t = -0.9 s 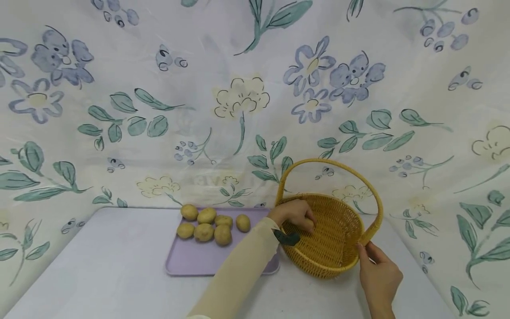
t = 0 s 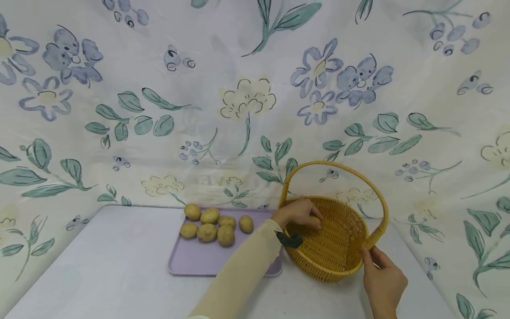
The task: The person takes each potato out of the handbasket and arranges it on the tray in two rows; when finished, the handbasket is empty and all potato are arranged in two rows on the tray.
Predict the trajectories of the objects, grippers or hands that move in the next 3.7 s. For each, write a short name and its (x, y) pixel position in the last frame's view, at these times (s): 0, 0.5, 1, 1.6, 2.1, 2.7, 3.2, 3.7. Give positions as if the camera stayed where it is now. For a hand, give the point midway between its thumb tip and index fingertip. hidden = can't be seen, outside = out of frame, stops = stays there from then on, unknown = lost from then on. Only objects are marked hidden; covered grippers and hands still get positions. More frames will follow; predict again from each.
yellow-brown potato: (314, 222) (317, 218) (318, 217) (313, 220) (282, 231) (251, 239) (247, 240) hidden
left hand: (317, 225) (321, 221) (322, 220) (317, 225) (287, 237) (253, 243) (248, 246) unknown

